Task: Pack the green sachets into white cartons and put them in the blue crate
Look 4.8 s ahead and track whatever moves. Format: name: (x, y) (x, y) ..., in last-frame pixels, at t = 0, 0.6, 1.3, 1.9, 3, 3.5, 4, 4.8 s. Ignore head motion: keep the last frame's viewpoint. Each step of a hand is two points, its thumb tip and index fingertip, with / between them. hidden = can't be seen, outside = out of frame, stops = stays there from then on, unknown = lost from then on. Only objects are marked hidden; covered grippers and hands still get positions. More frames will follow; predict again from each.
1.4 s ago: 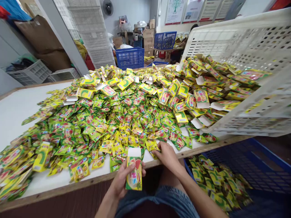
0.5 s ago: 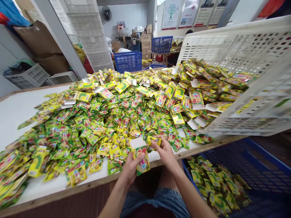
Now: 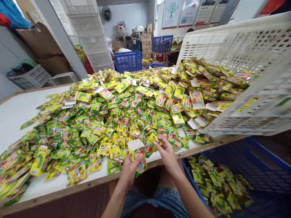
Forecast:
yellow-green carton with white flap: (138, 159) (141, 161) (143, 167) (147, 156) (145, 153) (144, 154) (145, 153) hidden
small bunch of yellow-green sachets: (153, 140) (153, 148) (144, 150) (147, 150) hidden hidden hidden hidden
left hand: (143, 154)/(142, 149) (146, 156)/(144, 150) (153, 161)/(150, 161) (154, 155)/(150, 149) (142, 152)/(139, 144) (142, 150)/(144, 147) (142, 146)/(143, 145) (141, 152)/(142, 149)
right hand: (154, 141)/(154, 140) (151, 150)/(150, 147) (147, 153)/(142, 148) (151, 148)/(149, 147) (150, 148)/(146, 144) (147, 148)/(146, 146) (145, 143)/(145, 145) (202, 141)/(201, 140)

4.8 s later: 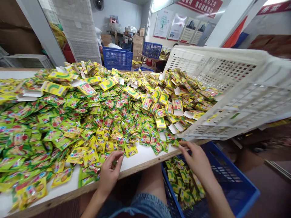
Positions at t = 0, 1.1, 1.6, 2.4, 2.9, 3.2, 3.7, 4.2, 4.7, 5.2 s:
yellow-green carton with white flap: (161, 124) (113, 165) (123, 166) (123, 168) (121, 167) (121, 167) (129, 162) (129, 163) (130, 167) (131, 170)
small bunch of yellow-green sachets: hidden (133, 141) (133, 148) (149, 139) (144, 142) (143, 144) (142, 147) (149, 146) (137, 152) (135, 151)
left hand: (122, 158)/(124, 154) (115, 157)/(118, 148) (127, 158)/(128, 151) (127, 160)/(129, 150) (126, 158)/(126, 149) (125, 158)/(126, 149) (136, 159)/(135, 150) (136, 156)/(137, 150) (142, 162)/(140, 159) (144, 163)/(140, 161)
right hand: (180, 146)/(179, 144) (135, 141)/(135, 140) (133, 150)/(133, 153) (149, 139)/(151, 136) (145, 142)/(146, 137) (143, 145)/(145, 140) (140, 150)/(143, 148) (148, 144)/(148, 142) (143, 147)/(140, 147) (137, 151)/(137, 150)

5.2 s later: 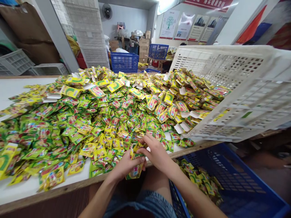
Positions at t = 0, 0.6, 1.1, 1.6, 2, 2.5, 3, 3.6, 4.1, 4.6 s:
yellow-green carton with white flap: (135, 165) (136, 159) (133, 153) (133, 154) (135, 152) (134, 153) (134, 154) (133, 154) (173, 157) hidden
left hand: (146, 158)/(143, 157) (143, 154)/(142, 143) (139, 154)/(140, 150) (135, 152)/(134, 146) (135, 151)/(130, 143) (131, 153)/(131, 150) (131, 153)/(133, 149) (132, 147)/(133, 146) (128, 154)/(130, 147) (128, 154)/(130, 150)
right hand: (140, 148)/(140, 147) (140, 153)/(136, 149) (136, 150)/(135, 153) (136, 151)/(134, 149) (138, 149)/(141, 146) (139, 148)/(136, 148) (138, 147)/(135, 146) (137, 145)/(135, 146) (175, 151)/(171, 148) unknown

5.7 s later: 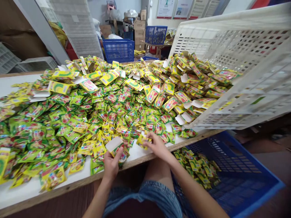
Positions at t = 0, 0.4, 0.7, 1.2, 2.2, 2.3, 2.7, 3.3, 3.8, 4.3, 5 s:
yellow-green carton with white flap: (117, 151) (119, 150) (120, 151) (121, 150) (139, 152) (140, 153) (140, 152) (139, 148) stops
small bunch of yellow-green sachets: (144, 141) (163, 131) (163, 128) (157, 128) (145, 132) (145, 133) (140, 138) (136, 141) (133, 142) hidden hidden
left hand: (122, 148)/(122, 141) (125, 149)/(124, 143) (125, 148)/(125, 142) (126, 148)/(126, 141) (147, 145)/(146, 145) (147, 146)/(146, 145) (148, 146)/(145, 143) (144, 144)/(143, 143) (144, 144)/(143, 141) (144, 143)/(143, 137) (143, 143)/(143, 137)
right hand: (145, 141)/(146, 139) (164, 129)/(163, 128) (163, 125)/(163, 125) (156, 129)/(158, 125) (146, 132)/(147, 132) (145, 132)/(147, 135) (140, 136)/(142, 138) (136, 142)/(138, 143) (136, 140)/(136, 141) (142, 142)/(140, 140) (144, 141)/(141, 139)

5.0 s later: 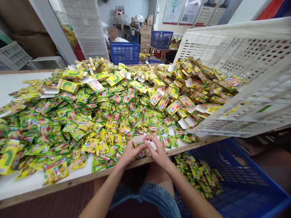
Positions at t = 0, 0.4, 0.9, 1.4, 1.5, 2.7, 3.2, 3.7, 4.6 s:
left hand: (146, 145)/(146, 138) (147, 144)/(146, 138) (146, 144)/(145, 138) (146, 144)/(145, 137) (146, 144)/(145, 137) (145, 143)/(142, 136) (139, 146)/(139, 141) (139, 146)/(139, 143) (138, 146)/(140, 144)

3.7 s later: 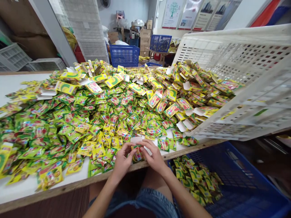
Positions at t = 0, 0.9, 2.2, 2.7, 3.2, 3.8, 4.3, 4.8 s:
yellow-green carton with white flap: (172, 110) (172, 110) (172, 110) (172, 110) (169, 111) (143, 139) (135, 149) (135, 150)
small green sachet: hidden hidden hidden hidden hidden hidden (150, 136) (149, 144)
left hand: (136, 150)/(136, 146) (135, 150)/(137, 148) (135, 152)/(133, 142) (132, 150)/(132, 147) (131, 150)/(132, 148) (132, 149)/(129, 140) (135, 151)/(134, 146) (136, 151)/(134, 146)
right hand: (142, 149)/(137, 144) (141, 148)/(138, 145) (149, 150)/(147, 144) (194, 150)/(191, 146) (168, 117)/(168, 113) (151, 144)/(146, 141) (152, 143)/(148, 136) (148, 151)/(147, 138)

